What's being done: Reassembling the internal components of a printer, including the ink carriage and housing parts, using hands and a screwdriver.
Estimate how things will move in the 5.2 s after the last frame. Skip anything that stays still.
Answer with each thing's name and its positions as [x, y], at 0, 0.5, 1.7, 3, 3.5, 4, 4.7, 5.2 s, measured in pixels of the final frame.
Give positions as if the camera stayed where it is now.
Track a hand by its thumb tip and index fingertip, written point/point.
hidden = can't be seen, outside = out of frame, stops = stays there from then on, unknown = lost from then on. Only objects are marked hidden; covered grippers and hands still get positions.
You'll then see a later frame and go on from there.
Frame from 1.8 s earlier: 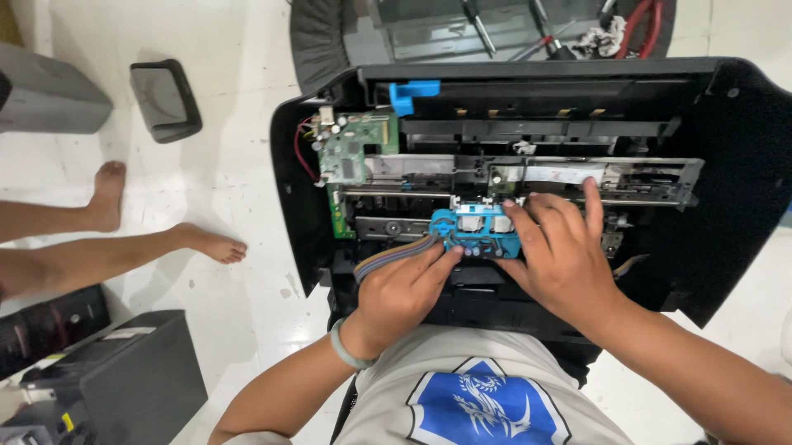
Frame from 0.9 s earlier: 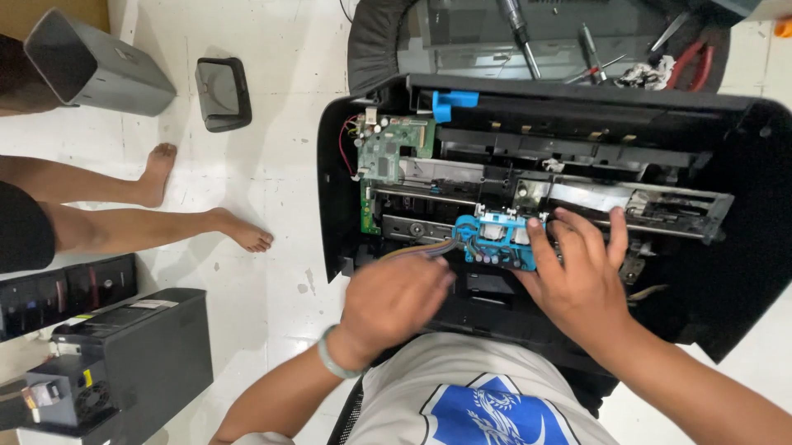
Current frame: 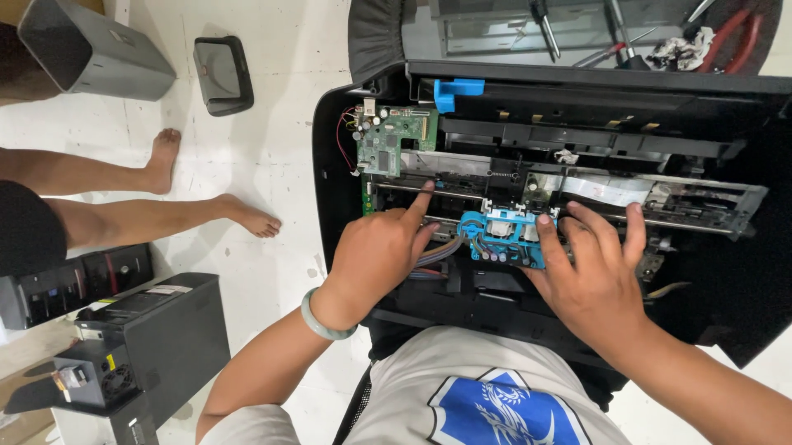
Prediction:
blue ink carriage: [506, 236] [508, 235] [507, 235] [508, 238] [508, 238] [508, 240] [512, 251] [517, 258]
small blue plastic clip: [439, 184] [439, 184] [436, 196] hidden hidden [436, 242] [443, 292] [550, 345]
left hand: [433, 229]/[430, 186] [435, 219]/[428, 185] [442, 188]/[426, 218] [435, 185]/[426, 199] [435, 186]/[423, 206] [424, 218]/[427, 215] [442, 252]/[442, 249] [521, 294]/[520, 285]
right hand: [527, 262]/[543, 220] [528, 261]/[541, 217] [527, 266]/[540, 218] [524, 266]/[543, 216] [527, 262]/[539, 212] [528, 263]/[540, 212] [524, 263]/[547, 221] [536, 303]/[546, 298]

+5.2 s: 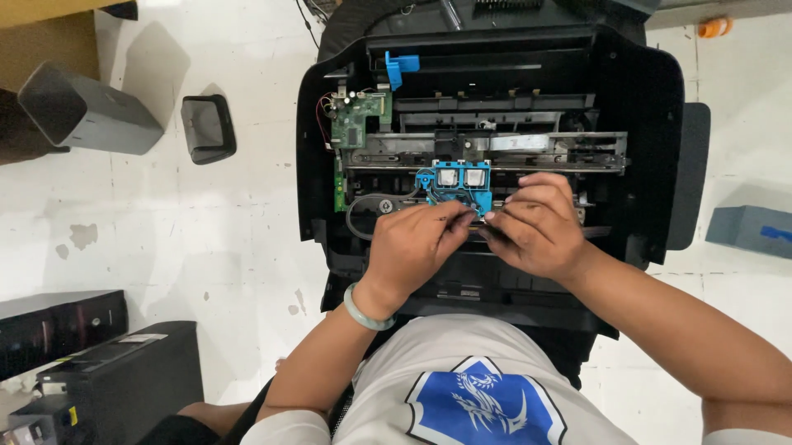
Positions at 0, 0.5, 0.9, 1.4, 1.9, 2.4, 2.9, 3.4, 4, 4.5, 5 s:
blue ink carriage: [459, 188] [459, 188] [459, 188] [458, 189] [462, 189] [464, 193] [460, 187] [459, 187] [476, 174] [483, 169] [462, 173]
left hand: [466, 216]/[464, 208] [469, 218]/[467, 209] [464, 222]/[467, 207] [445, 218]/[443, 195] [446, 217]/[456, 172] [447, 211]/[459, 161] [447, 212]/[456, 166] [448, 212]/[457, 159] [448, 207]/[458, 143] [456, 204]/[460, 149] [445, 208]/[458, 144]
right hand: [480, 225]/[485, 216] [478, 214]/[484, 211] [477, 216]/[483, 211] [488, 197]/[492, 191] [491, 192]/[497, 185] [495, 187]/[498, 183] [493, 175]/[493, 170] [489, 176]/[491, 170] [705, 45]/[711, 47] [612, 63]/[621, 57] outside

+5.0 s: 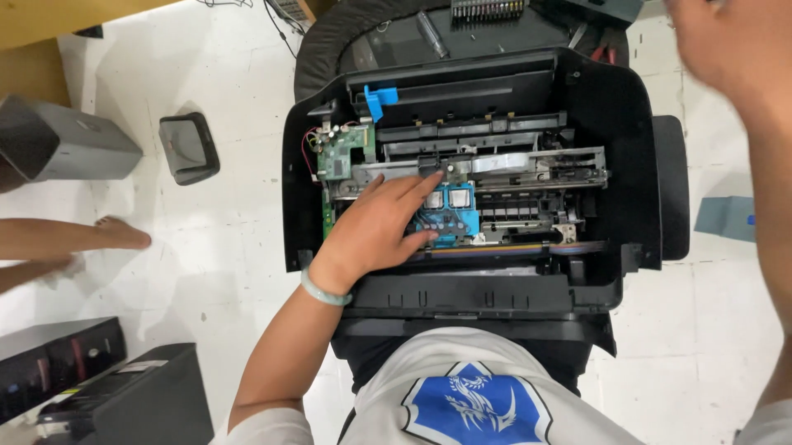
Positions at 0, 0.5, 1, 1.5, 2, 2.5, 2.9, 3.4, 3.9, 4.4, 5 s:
black inkjet printer: [470, 192] [470, 192] [470, 192] [470, 192] [470, 192] [470, 192] [468, 199] [469, 196] [451, 206] stops
blue ink carriage: [447, 209] [434, 228] [437, 222] [437, 221] [437, 231] [438, 243] [423, 271] [423, 271] [423, 271] [395, 256] [436, 243]
left hand: [433, 237]/[441, 173] [429, 234]/[431, 180] [424, 230]/[432, 182] [422, 235]/[439, 179] [422, 233]/[433, 163] [419, 236]/[431, 165] [314, 198]/[280, 155] [288, 216]/[287, 182] [274, 250]/[275, 221] [271, 252]/[266, 225] [270, 252]/[265, 223]
right hand: outside/[676, 5] [468, 237]/[463, 193] [464, 237]/[465, 195] [462, 239]/[462, 203] [459, 232]/[457, 186] [458, 239]/[456, 182] [502, 172]/[506, 144] [641, 190]/[642, 168] [613, 191]/[640, 159] [431, 268]/[417, 208] [469, 259]/[457, 202]

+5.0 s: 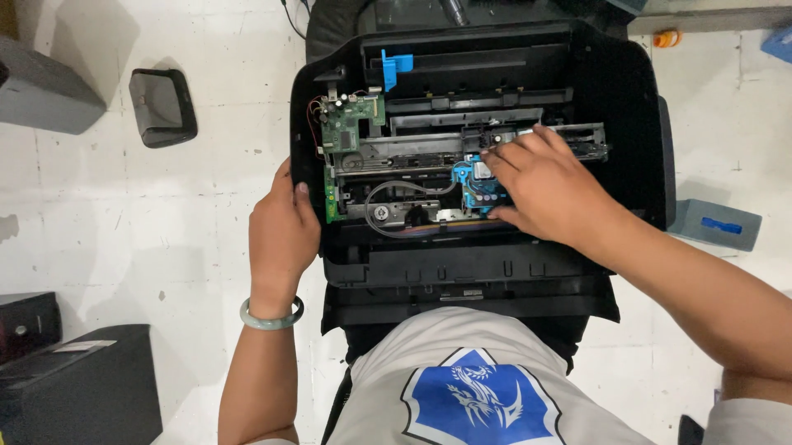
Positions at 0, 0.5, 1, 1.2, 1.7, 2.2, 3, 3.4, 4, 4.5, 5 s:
blue ink carriage: [490, 182] [498, 181] [500, 183] [503, 183] [503, 183] [465, 180] [492, 189] [530, 187] [439, 188] [411, 194] [411, 198]
left hand: [300, 190]/[293, 161] [302, 188]/[293, 159] [359, 251]/[360, 215] [357, 245]/[360, 216] [350, 264]/[352, 254] [360, 273]/[358, 263] [357, 271]/[356, 263] [356, 262]/[357, 255] stops
right hand: [494, 218]/[488, 160] [511, 211]/[494, 161] [507, 212]/[492, 163] [509, 211]/[492, 162] [512, 215]/[493, 164] [480, 211]/[463, 164] [506, 210]/[492, 162] [539, 214]/[518, 151] [445, 216]/[428, 165] [416, 214]/[404, 165] [440, 216]/[422, 166]

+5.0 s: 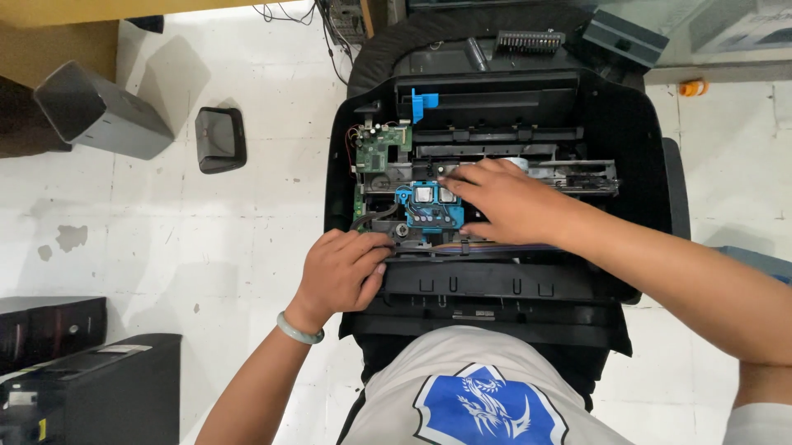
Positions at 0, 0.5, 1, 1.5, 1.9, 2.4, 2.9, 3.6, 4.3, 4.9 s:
blue ink carriage: [434, 205] [436, 204] [435, 205] [437, 205] [434, 207] [428, 207] [426, 208] [406, 207] stops
black guide bar with ink tubes: [489, 251] [489, 251] [491, 248] [491, 251] [489, 254] [489, 255] [489, 251] [491, 251] [497, 231] [497, 231]
left hand: [386, 263]/[387, 257] [387, 265]/[388, 257] [386, 265]/[387, 258] [386, 263]/[391, 257] [385, 262]/[392, 255] [386, 261]/[392, 255] [386, 262]/[390, 255] [386, 262]/[396, 249] [362, 208]/[365, 187] [342, 160]/[344, 145]
right hand: [461, 232]/[447, 187] [463, 233]/[452, 189] [458, 230]/[444, 186] [466, 230]/[470, 184] [462, 229]/[465, 204] [457, 228]/[454, 182] [447, 229]/[430, 191] [420, 231]/[400, 191] [579, 183]/[578, 135] [668, 178]/[668, 151]

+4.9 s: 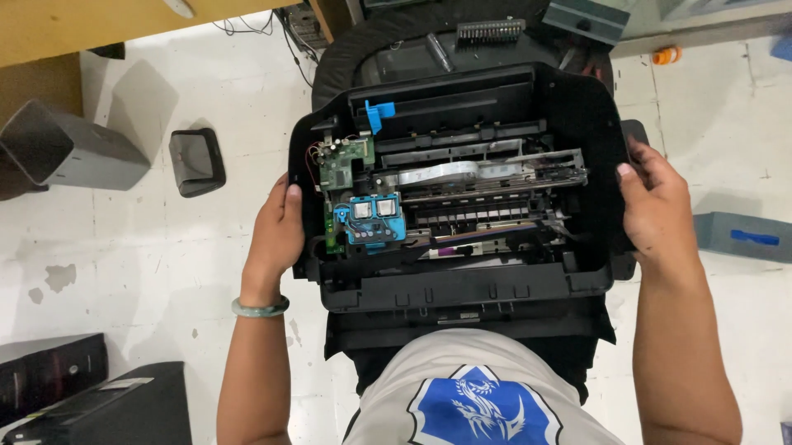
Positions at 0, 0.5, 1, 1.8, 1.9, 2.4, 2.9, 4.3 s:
black inkjet printer: [458, 198] [459, 200] [459, 198] [455, 206] [455, 206] [457, 207] [455, 208] [435, 212]
left hand: [293, 186]/[297, 168] [293, 192]/[308, 179] [294, 192]/[307, 187] [294, 195]/[291, 182] stops
right hand: [624, 167]/[624, 139] [629, 173]/[630, 151] [626, 170]/[632, 158] [515, 178]/[496, 155] [510, 175]/[494, 154] [491, 150]/[499, 166] [527, 144]/[528, 119] [592, 98]/[599, 105]

